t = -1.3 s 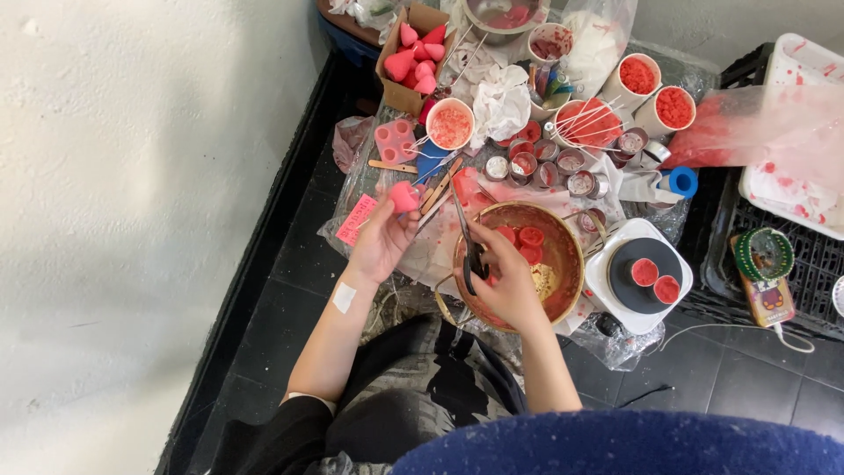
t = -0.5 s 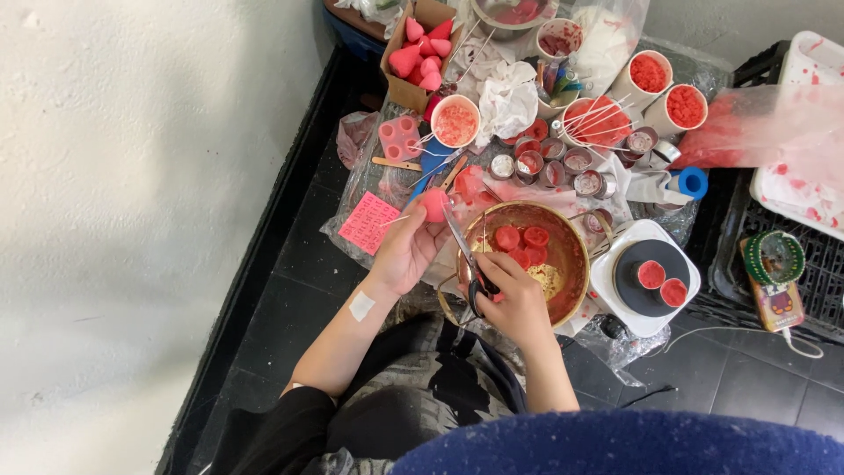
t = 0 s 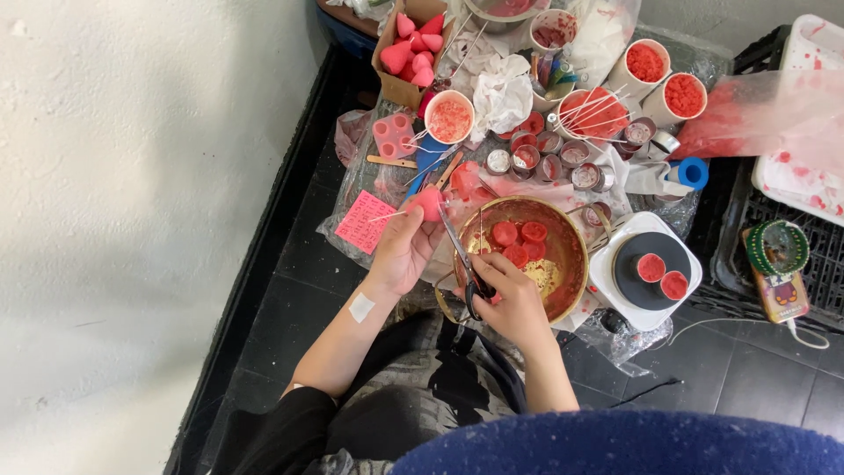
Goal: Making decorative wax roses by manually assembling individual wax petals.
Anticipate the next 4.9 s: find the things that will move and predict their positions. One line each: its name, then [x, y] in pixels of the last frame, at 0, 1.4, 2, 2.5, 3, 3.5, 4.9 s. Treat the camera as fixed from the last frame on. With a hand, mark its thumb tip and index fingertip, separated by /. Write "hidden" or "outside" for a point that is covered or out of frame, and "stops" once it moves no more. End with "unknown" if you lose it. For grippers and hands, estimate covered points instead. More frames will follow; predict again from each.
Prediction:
pink cone-shaped wax candle with wick: [426, 203] [426, 207] [422, 207] [421, 208] [424, 212] [420, 209] [408, 165]
black-handled scissors: [464, 260] [462, 257] [460, 260] [459, 261] [460, 261] [456, 259] [511, 118]
left hand: [415, 209]/[436, 193] [416, 209]/[431, 192] [419, 213]/[428, 190] [420, 214]/[424, 190] [428, 222]/[429, 193] [426, 220]/[425, 190] [408, 170]/[411, 148]
right hand: [472, 293]/[469, 257] [474, 288]/[466, 251] [455, 293]/[460, 253] [457, 292]/[460, 256] [451, 294]/[459, 252] [448, 295]/[454, 250] [504, 151]/[519, 110]

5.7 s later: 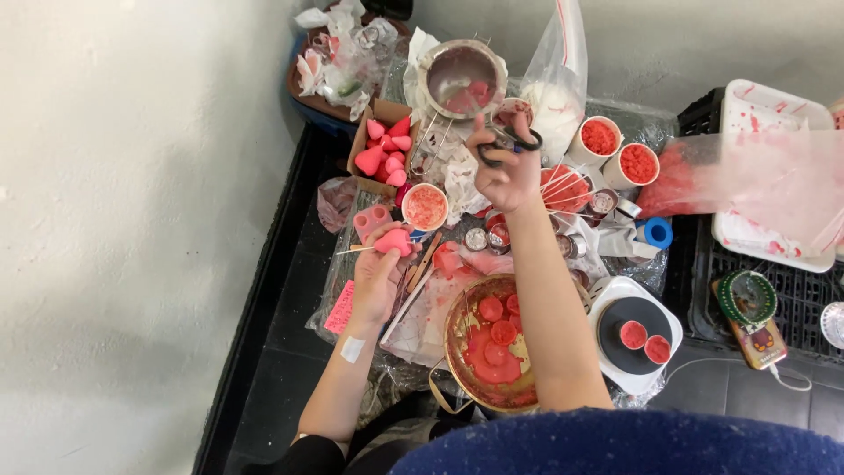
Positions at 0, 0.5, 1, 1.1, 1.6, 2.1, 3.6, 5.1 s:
pink cone-shaped wax candle with wick: [393, 241] [393, 245] [410, 253] [413, 255] [430, 266] [418, 271] [414, 263] [409, 270]
black-handled scissors: [502, 136] [504, 145] [488, 288] [473, 306] [465, 322] [449, 321] [441, 321] [435, 322]
left hand: [396, 251]/[396, 226] [398, 256]/[398, 230] [406, 263]/[409, 235] [407, 264]/[412, 233] [426, 280]/[434, 246] [404, 262]/[415, 255] [394, 253]/[405, 248] [399, 263]/[399, 254]
right hand: [524, 113]/[478, 113] [532, 128]/[476, 124] [475, 318]/[470, 273] [461, 336]/[474, 293] [456, 359]/[471, 326] [455, 358]/[458, 333] [444, 352]/[455, 329] [431, 353]/[451, 334]

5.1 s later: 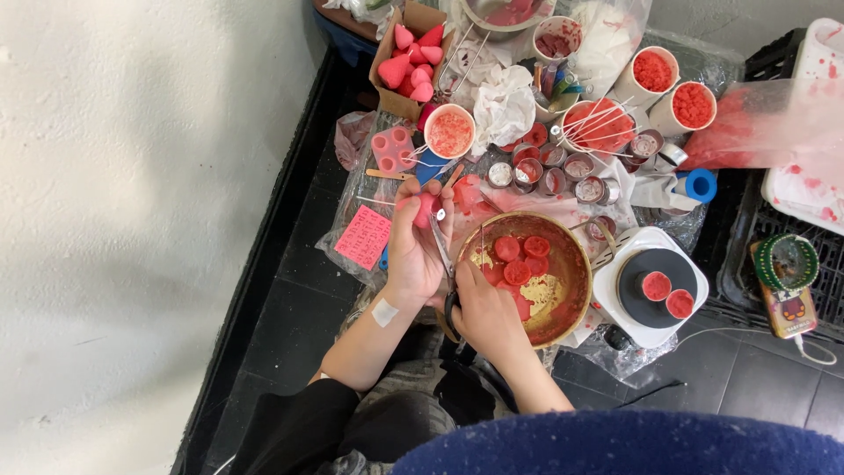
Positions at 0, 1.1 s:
right hand: [440, 297]/[463, 280] [427, 310]/[459, 286]

